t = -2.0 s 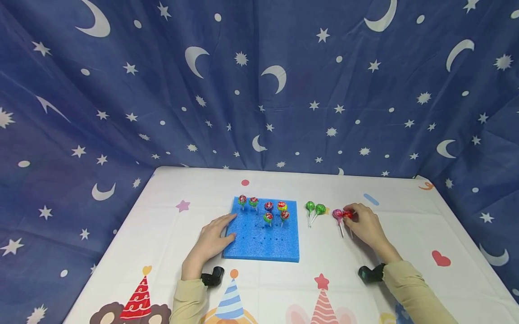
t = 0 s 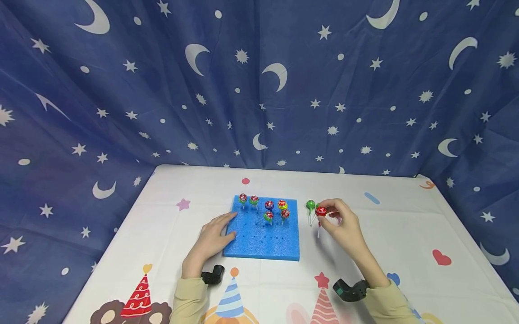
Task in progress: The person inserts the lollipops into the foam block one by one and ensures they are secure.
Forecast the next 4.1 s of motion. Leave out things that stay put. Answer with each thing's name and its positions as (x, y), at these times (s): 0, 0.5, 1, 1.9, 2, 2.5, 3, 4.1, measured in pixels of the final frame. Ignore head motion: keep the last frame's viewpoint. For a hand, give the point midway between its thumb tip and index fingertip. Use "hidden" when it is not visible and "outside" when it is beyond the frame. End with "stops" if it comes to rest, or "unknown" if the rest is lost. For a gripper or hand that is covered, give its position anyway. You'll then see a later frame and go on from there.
red lollipop: (322, 212) (300, 213) (280, 214) (253, 208) (252, 208) (249, 210) stops
right hand: (319, 212) (297, 212) (277, 214) (250, 209) (249, 209) (245, 211) stops

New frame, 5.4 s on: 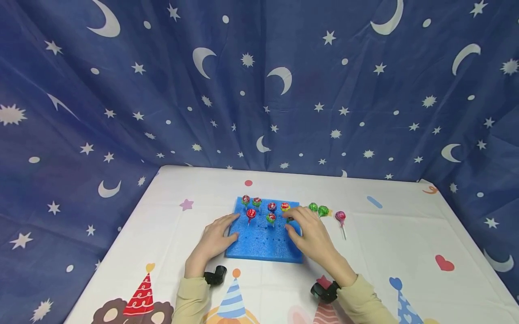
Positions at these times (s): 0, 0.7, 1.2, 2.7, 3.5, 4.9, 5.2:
pink lollipop: (341, 216) (341, 216) hidden (341, 216) (340, 217) (318, 222) (309, 224)
right hand: (284, 221) (308, 224) (325, 222) (337, 214) (336, 217) (315, 223) (307, 224)

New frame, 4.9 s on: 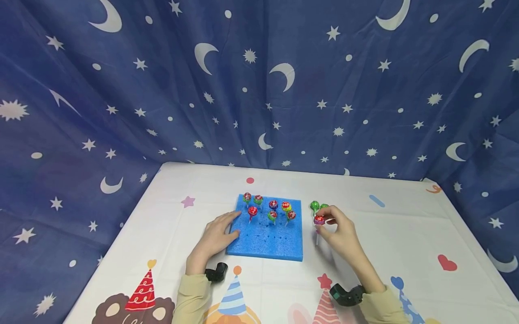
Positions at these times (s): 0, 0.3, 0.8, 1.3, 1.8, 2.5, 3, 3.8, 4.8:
pink lollipop: (319, 221) (311, 222) (288, 227) (269, 226) (256, 224) (251, 224) stops
right hand: (317, 221) (308, 222) (284, 227) (266, 227) (252, 226) (247, 225) (245, 226) (247, 228) (282, 236)

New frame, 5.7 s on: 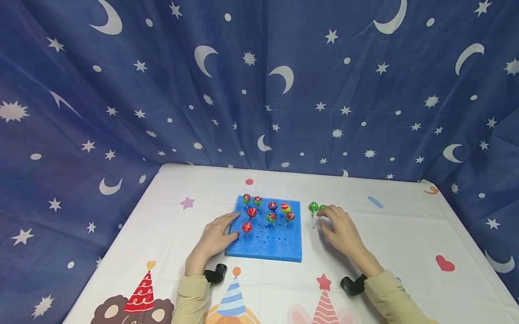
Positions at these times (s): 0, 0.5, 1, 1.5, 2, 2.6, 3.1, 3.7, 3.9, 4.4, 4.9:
green lollipop: (323, 209) (324, 210) (324, 209) (325, 209) (328, 212) (330, 213) (326, 213) (308, 218) (303, 220) (285, 224) (276, 225)
right hand: (319, 219) (324, 210) (322, 207) (320, 207) (324, 211) (328, 212) (324, 213) (305, 219) (299, 221) (282, 225) (274, 225)

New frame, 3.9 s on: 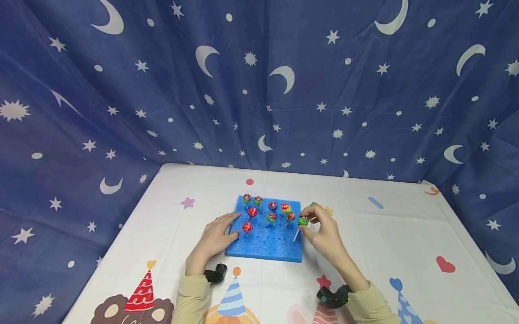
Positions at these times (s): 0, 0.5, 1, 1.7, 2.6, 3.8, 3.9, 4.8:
green lollipop: (303, 221) (286, 224) (277, 225) (274, 225) stops
right hand: (300, 221) (282, 226) (274, 225) (270, 226) (267, 230) (269, 231) (271, 231) (299, 232)

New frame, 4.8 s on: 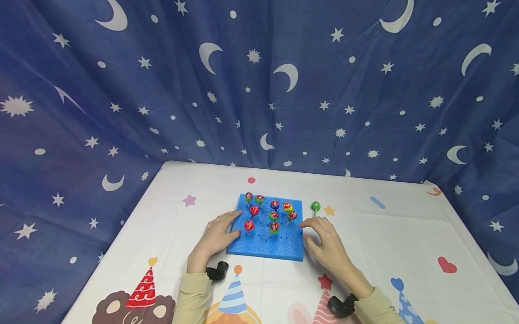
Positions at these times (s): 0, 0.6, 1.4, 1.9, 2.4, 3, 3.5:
right hand: (301, 231) (316, 217) (315, 204) (312, 205) (311, 207) (314, 208) (317, 212)

